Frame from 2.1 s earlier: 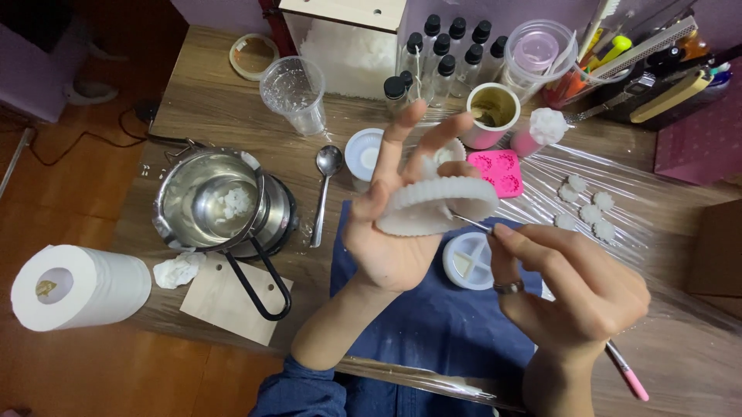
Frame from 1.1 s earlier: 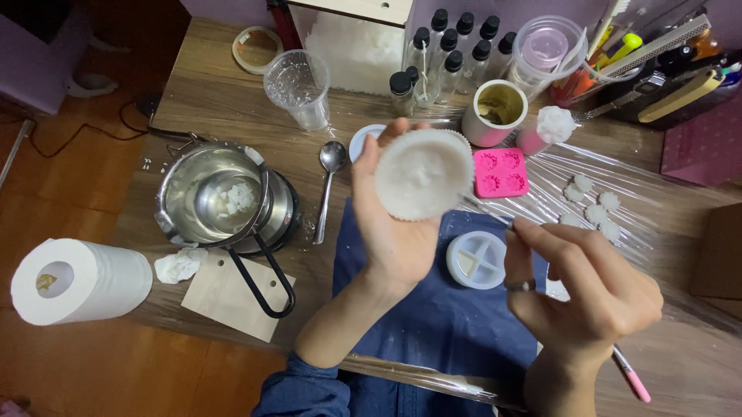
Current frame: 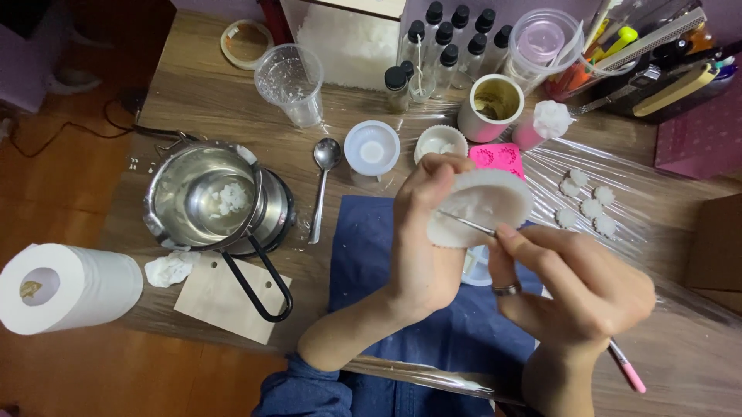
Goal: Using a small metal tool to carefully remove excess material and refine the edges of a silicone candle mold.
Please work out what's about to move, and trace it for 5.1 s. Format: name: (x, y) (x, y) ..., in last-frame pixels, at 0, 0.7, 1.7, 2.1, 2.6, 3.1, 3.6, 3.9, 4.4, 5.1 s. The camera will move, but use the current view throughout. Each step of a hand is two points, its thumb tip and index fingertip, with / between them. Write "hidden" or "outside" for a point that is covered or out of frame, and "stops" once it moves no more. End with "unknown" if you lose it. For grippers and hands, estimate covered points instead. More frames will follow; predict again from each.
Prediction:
white fluted cup-shaped candle mold: (480, 208) (458, 178) (468, 218) (463, 219) (466, 220) (461, 216) (449, 201) (414, 155) (385, 126) (390, 127)
thin metal sculpting tool: (478, 227) (560, 239) (502, 218) (496, 222) (493, 228) (478, 247) (522, 243) (465, 215) (329, 189) (318, 180)
left hand: (446, 173)/(461, 175) (404, 138)/(459, 104) (441, 178)/(498, 171) (441, 180)/(493, 173) (441, 180)/(495, 176) (432, 172)/(488, 168) (404, 163)/(472, 147) (367, 117)/(423, 98) (343, 97)/(382, 73) (351, 95)/(388, 75)
right hand: (512, 224)/(504, 234) (569, 218)/(550, 224) (525, 220)/(537, 236) (520, 222)/(531, 238) (513, 227)/(527, 243) (500, 248)/(512, 261) (542, 242)/(551, 234) (513, 236)/(475, 215) (217, 196)/(215, 216) (242, 181)/(227, 191)

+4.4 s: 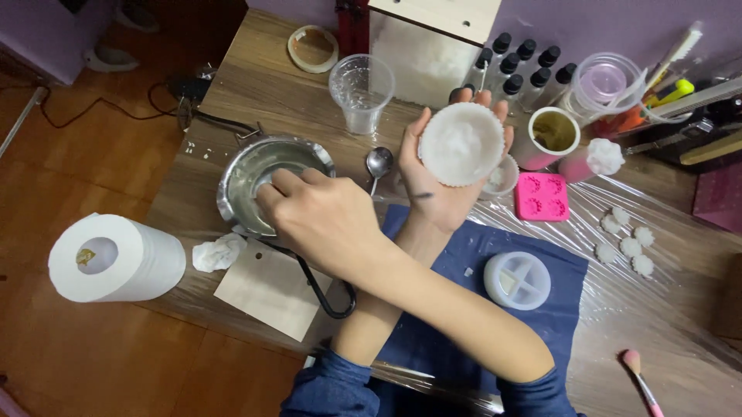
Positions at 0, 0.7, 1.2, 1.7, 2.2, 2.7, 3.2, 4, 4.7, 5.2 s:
white fluted cup-shaped candle mold: (461, 144) (465, 145) (463, 142) (463, 137) (505, 169) (533, 209) (501, 197) (519, 209) (512, 230) (488, 231)
thin metal sculpting tool: (400, 197) (380, 187) (382, 159) (461, 186) (563, 222) (579, 220) (515, 228) (581, 277) (498, 269) (491, 262)
left hand: (426, 112)/(467, 94) (433, 111)/(473, 97) (431, 109)/(469, 95) (412, 111)/(464, 88) (462, 131)/(527, 107) (480, 181)/(561, 156) (450, 168)/(510, 141) (469, 178)/(534, 157) (437, 220)/(520, 180) (419, 236)/(478, 181)
right hand: (293, 190)/(291, 209) (307, 179)/(293, 186) (290, 173)/(289, 175) (555, 222)/(552, 236) (583, 229)/(578, 226) (597, 222)/(607, 229) (537, 243)/(539, 241) (545, 272)/(557, 224) (527, 289)/(528, 289) (517, 282)/(521, 285)

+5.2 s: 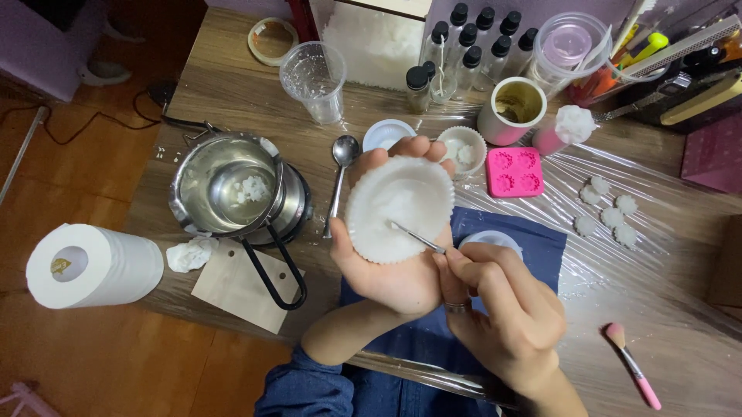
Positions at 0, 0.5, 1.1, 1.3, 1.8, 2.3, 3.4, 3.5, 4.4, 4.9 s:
white fluted cup-shaped candle mold: (400, 210) (397, 210) (411, 204) (412, 204) (414, 208) (413, 210) (417, 237) (412, 228) (388, 130) (397, 124)
thin metal sculpting tool: (425, 242) (427, 264) (439, 246) (440, 245) (441, 241) (442, 237) (501, 223) (506, 226) (403, 204) (362, 196)
left hand: (333, 221)/(382, 158) (327, 211)/(385, 155) (345, 211)/(405, 158) (346, 212)/(405, 156) (350, 216)/(407, 161) (351, 220)/(399, 158) (352, 256)/(403, 197) (348, 239)/(400, 180) (342, 112)/(380, 80) (356, 105)/(391, 76)
right hand: (450, 261)/(455, 263) (451, 277)/(459, 281) (465, 256)/(470, 266) (466, 254)/(471, 265) (468, 252)/(472, 259) (470, 251)/(474, 255) (525, 228)/(535, 244) (525, 232)/(538, 246) (385, 245)/(321, 192) (246, 200)/(240, 170)

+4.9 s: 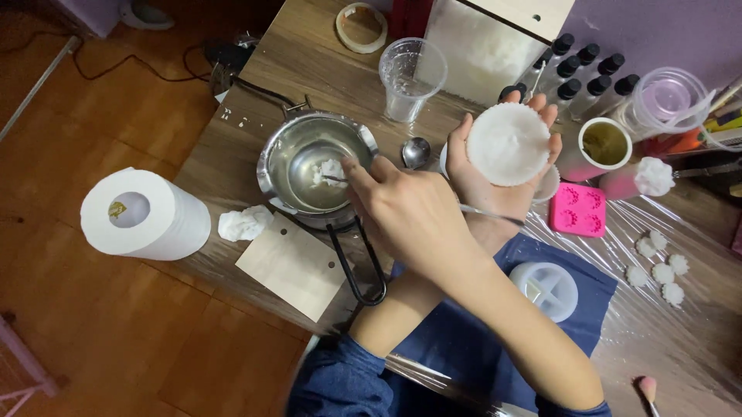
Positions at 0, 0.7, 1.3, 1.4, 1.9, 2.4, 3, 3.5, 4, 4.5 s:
white fluted cup-shaped candle mold: (508, 144) (550, 179) (585, 224) (582, 227) (571, 241) (568, 241) (545, 241) (576, 256) (571, 259) (535, 212)
thin metal sculpting tool: (473, 210) (506, 238) (539, 266) (536, 276) (520, 283) (524, 286) (533, 293) (523, 295) (530, 291) (578, 295)
left hand: (470, 115)/(516, 95) (489, 156)/(573, 114) (513, 201)/(608, 164) (509, 210)/(602, 169) (499, 237)/(579, 192) (497, 240)/(569, 190) (472, 244)/(544, 195) (501, 256)/(578, 209) (496, 261)/(571, 217) (468, 200)/(539, 154)
right hand: (350, 189)/(350, 157) (637, 255)/(632, 237) (612, 343)/(572, 284) (584, 317)/(566, 290) (568, 339)/(543, 305) (554, 330)/(543, 310) (571, 337)/(560, 317) (567, 342)/(549, 321) (557, 337)/(551, 317) (586, 327)/(596, 302)

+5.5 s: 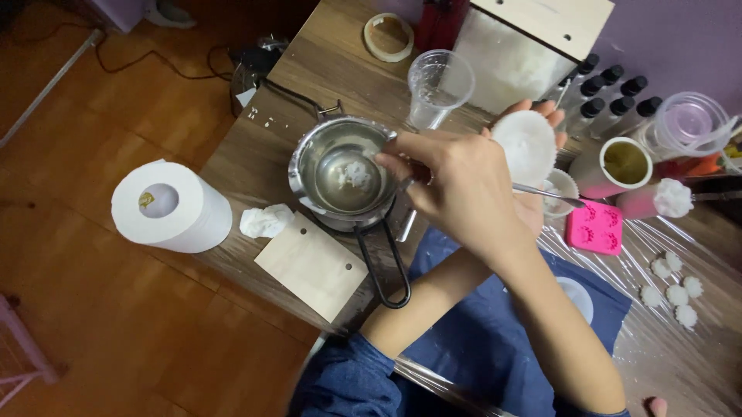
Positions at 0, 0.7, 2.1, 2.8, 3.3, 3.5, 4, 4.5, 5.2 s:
white fluted cup-shaped candle mold: (524, 148) (558, 172) (627, 265) (622, 263) (618, 264) (622, 265) (626, 257) (646, 284) (643, 282)
thin metal sculpting tool: (529, 189) hidden (614, 261) (605, 263) (603, 266) (590, 271) (642, 288) (619, 281) (611, 299)
left hand: (437, 134)/(476, 100) (507, 143)/(583, 113) (574, 253)/(644, 216) (564, 246)/(640, 217) (559, 248)/(634, 218) (566, 253)/(638, 223) (564, 236)/(647, 208) (584, 261)/(672, 243) (578, 252)/(669, 242)
right hand: (382, 157)/(398, 157) (692, 241)/(694, 229) (637, 280)/(634, 280) (629, 281)/(625, 284) (629, 284)/(626, 286) (619, 292)/(614, 286) (672, 303)/(665, 301) (655, 296)/(646, 295) (648, 311)/(640, 316)

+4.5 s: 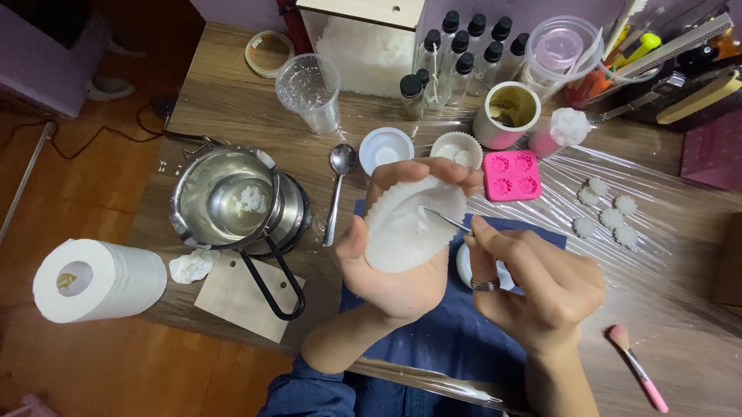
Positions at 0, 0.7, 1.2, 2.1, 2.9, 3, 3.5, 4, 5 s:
white fluted cup-shaped candle mold: (414, 224) (415, 223) (419, 227) (414, 217) (417, 225) (419, 226) (422, 221) (424, 235) (425, 225)
thin metal sculpting tool: (453, 222) (439, 243) (462, 229) (465, 231) (452, 242) (453, 242) (476, 229) (459, 241) (451, 247)
left hand: (357, 220)/(424, 179) (354, 212)/(423, 178) (363, 224)/(429, 182) (351, 206)/(424, 171) (359, 217)/(432, 181) (360, 218)/(433, 182) (360, 211)/(435, 177) (367, 234)/(437, 194) (372, 212)/(446, 179)
right hand: (487, 227)/(478, 229) (471, 244)/(468, 250) (493, 235)/(483, 231) (487, 235)/(484, 234) (473, 248)/(482, 251) (476, 248)/(481, 250) (494, 232)/(504, 240) (477, 244)/(486, 251) (471, 252)/(477, 256)

